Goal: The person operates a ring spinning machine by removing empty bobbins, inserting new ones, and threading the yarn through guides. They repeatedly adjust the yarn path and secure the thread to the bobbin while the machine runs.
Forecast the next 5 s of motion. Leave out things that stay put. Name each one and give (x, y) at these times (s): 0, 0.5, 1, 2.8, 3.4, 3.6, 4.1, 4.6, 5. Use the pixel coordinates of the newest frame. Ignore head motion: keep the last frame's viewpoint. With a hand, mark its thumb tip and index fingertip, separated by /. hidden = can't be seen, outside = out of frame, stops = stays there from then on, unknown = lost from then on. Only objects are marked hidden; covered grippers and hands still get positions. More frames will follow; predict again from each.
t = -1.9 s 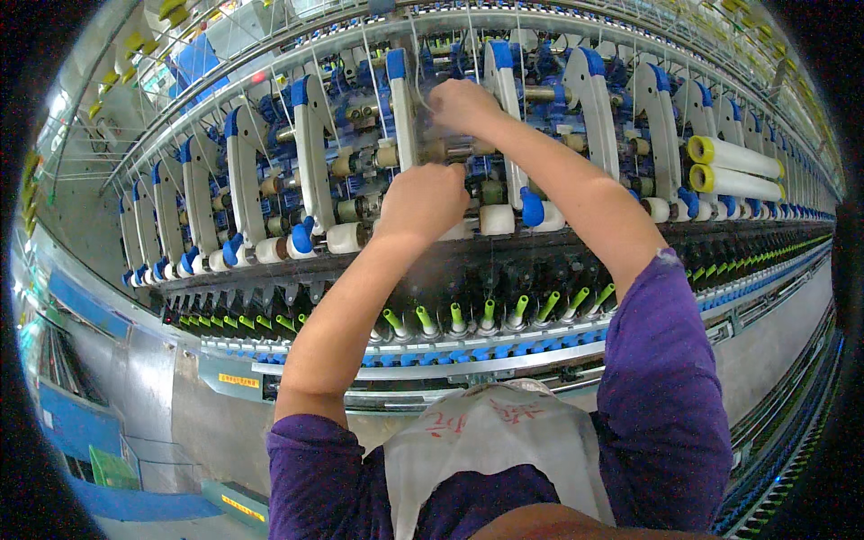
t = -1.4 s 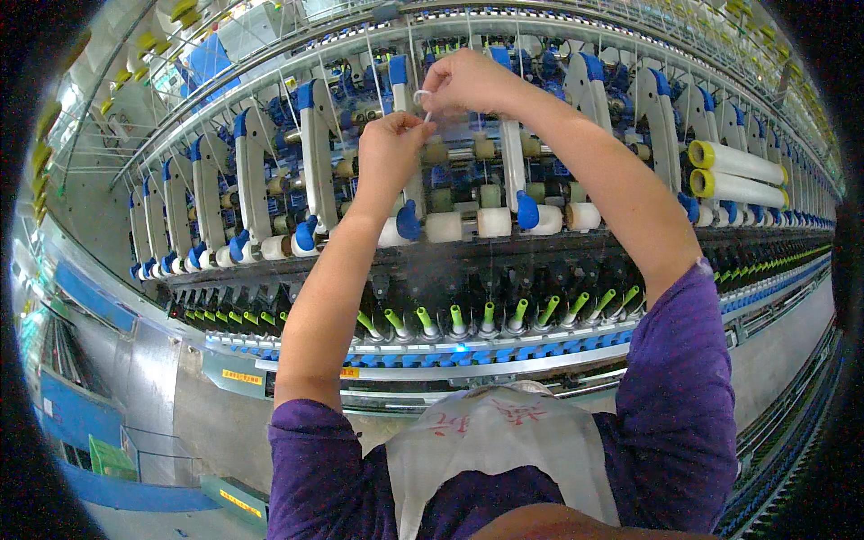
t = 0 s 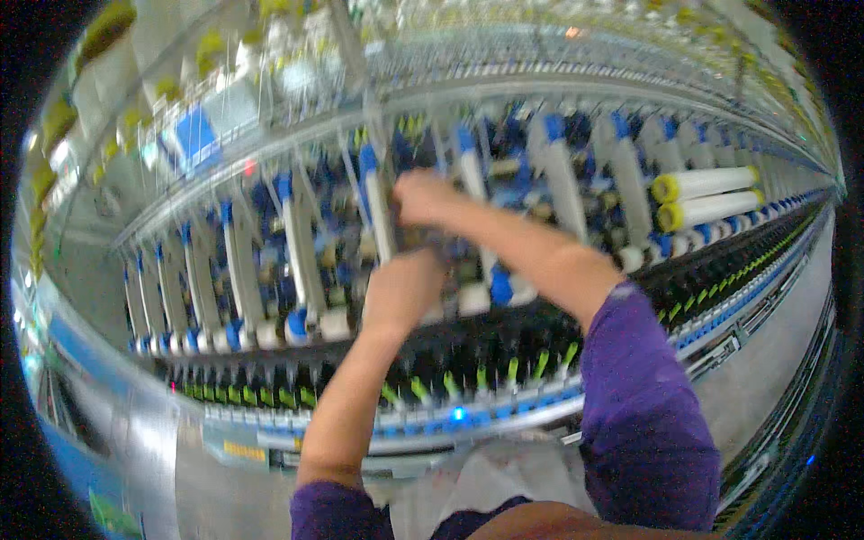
white roving strand: hidden hidden hidden (413, 217) (416, 231) (417, 233) (419, 241) (528, 130) (393, 241)
left hand: (436, 269)/(424, 272) (455, 254)/(445, 242) unknown
right hand: (411, 213)/(411, 206) (519, 81)/(513, 59) unknown

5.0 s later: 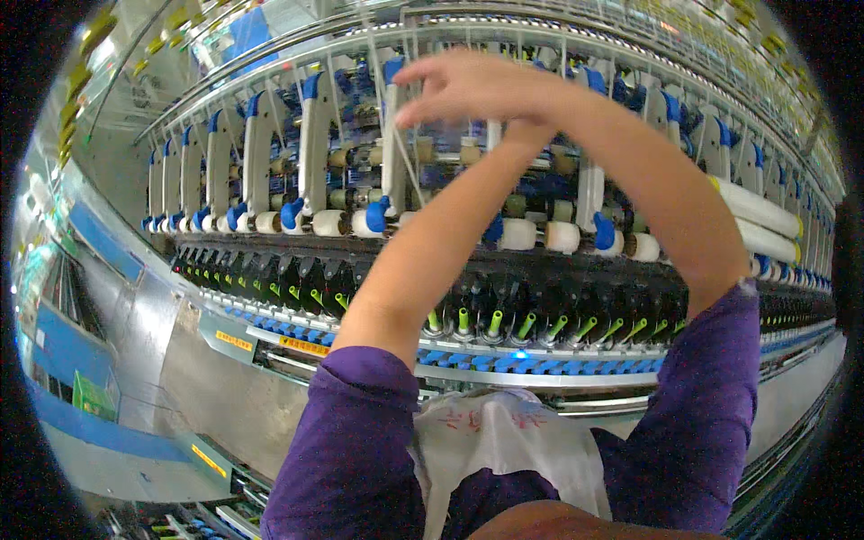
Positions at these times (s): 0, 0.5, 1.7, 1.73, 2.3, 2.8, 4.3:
white roving strand: (405, 155) (414, 53) (554, 141) (560, 145) (555, 139) (567, 168) hidden
left hand: (564, 71)/(558, 64) (561, 103)/(557, 105) (548, 176)/(550, 180) (551, 178)/(554, 182) (567, 99)/(573, 104) (557, 164)/(562, 169) (547, 188)/(539, 185)
right hand: (405, 119)/(410, 88) outside (553, 100)/(568, 112) (554, 100)/(570, 114) (565, 145)/(577, 159) (556, 95)/(571, 110) (554, 112)/(561, 119)

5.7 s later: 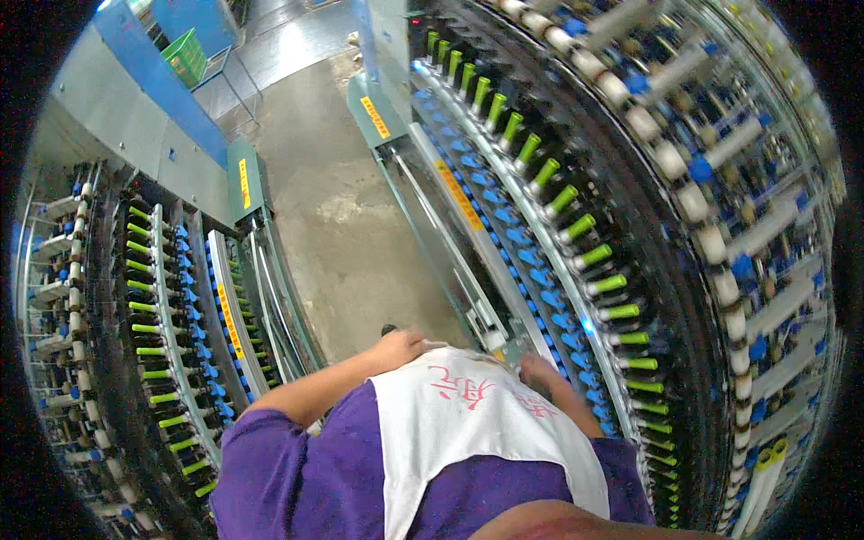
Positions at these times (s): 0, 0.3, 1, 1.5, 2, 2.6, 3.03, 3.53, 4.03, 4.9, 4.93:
green bobbin with white yarn: (432, 46) (432, 46) (432, 46) (432, 46) (432, 46) (440, 44) (385, 10) (355, 28) (352, 32) stops
left hand: (428, 343)/(422, 343) (356, 324)/(362, 318) (328, 134)/(328, 137) (403, 118)/(402, 121) (421, 107)/(421, 106) (447, 46)/(450, 44) (395, 12)/(395, 14) (362, 31)/(363, 34) (358, 35)/(360, 39) stops
right hand: (514, 367)/(516, 363) (477, 333)/(477, 330) (438, 189)/(440, 189) (403, 240)/(410, 243) (363, 235)/(367, 241) (377, 178)/(380, 180) (465, 9)/(463, 9) (482, 6)/(479, 7) (480, 5)/(479, 8) stops

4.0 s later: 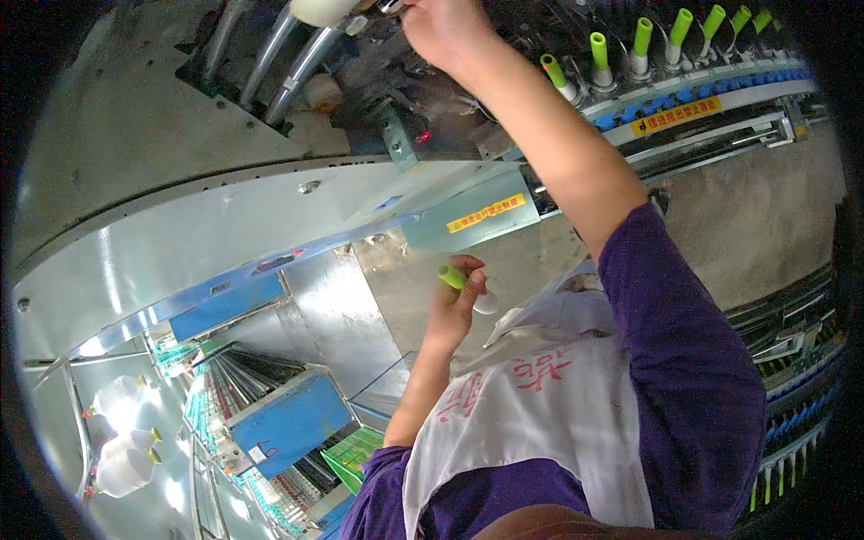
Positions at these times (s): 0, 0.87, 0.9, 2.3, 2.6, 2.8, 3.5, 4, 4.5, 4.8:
green bobbin with white yarn: (464, 286) (462, 279) (463, 279) (461, 275) (459, 271) (457, 271) (465, 275) (469, 273) (465, 276) (472, 273)
right hand: outside outside outside (434, 1)/outside outside outside outside outside outside outside

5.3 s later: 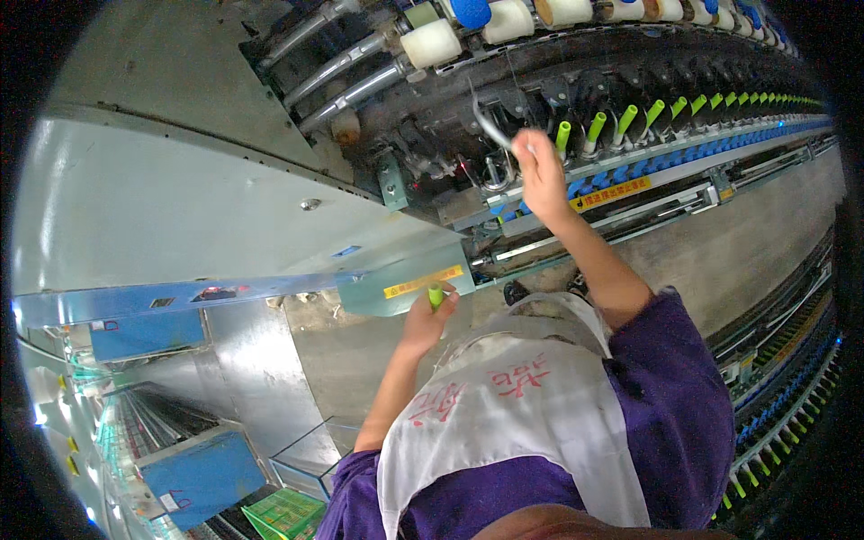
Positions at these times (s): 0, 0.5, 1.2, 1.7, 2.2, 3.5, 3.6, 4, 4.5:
green bobbin with white yarn: (436, 298) (417, 283) (402, 282) (392, 282) (426, 279) (449, 281) (451, 281) (370, 299) (431, 300)
wisp of white waste fiber: (494, 130) (568, 261) hidden hidden hidden hidden hidden hidden hidden
left hand: (453, 296)/(450, 292) (419, 242)/(424, 236) (417, 258)/(412, 229) (454, 295)/(454, 238) (475, 293)/(465, 246) (476, 289)/(458, 249) (461, 292)/(449, 257) (405, 307)/(396, 293) (477, 282)/(481, 235)
right hand: (514, 150)/(516, 143) (583, 260)/(581, 242) (486, 284)/(472, 257) (483, 262)/(487, 259) (477, 251)/(467, 232) (525, 174)/(525, 171) (559, 154)/(551, 155) (694, 165)/(693, 168) (564, 245)/(559, 229)

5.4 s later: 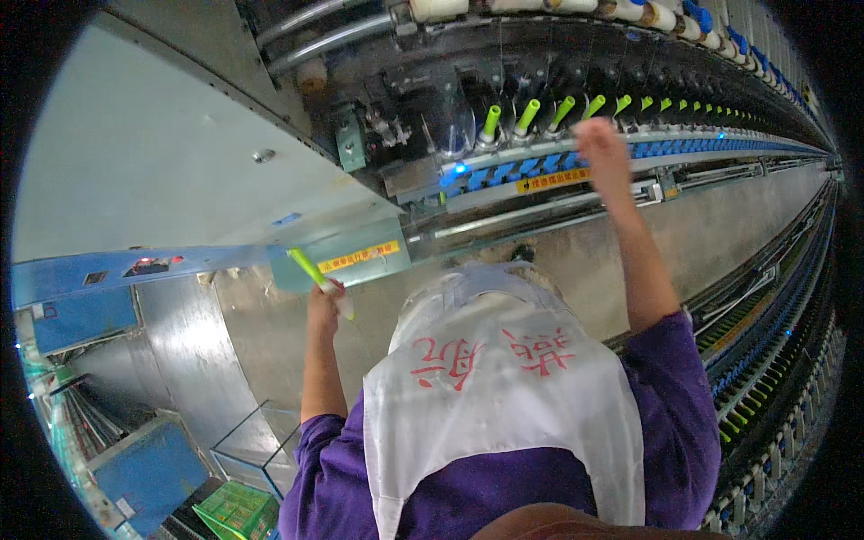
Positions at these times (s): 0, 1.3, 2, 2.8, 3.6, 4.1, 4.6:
green bobbin with white yarn: (323, 282) (240, 269) (440, 116) (449, 136) stops
left hand: (338, 291)/(338, 284) (258, 259)/(247, 249) (444, 100)/(423, 107) (441, 207)/(441, 215) (398, 257)/(398, 259) (394, 279)/(394, 282) (414, 238)/(413, 241)
right hand: (580, 130)/(576, 131) (483, 162)/(476, 155) (664, 253)/(655, 236) (716, 37)/outside outside unknown

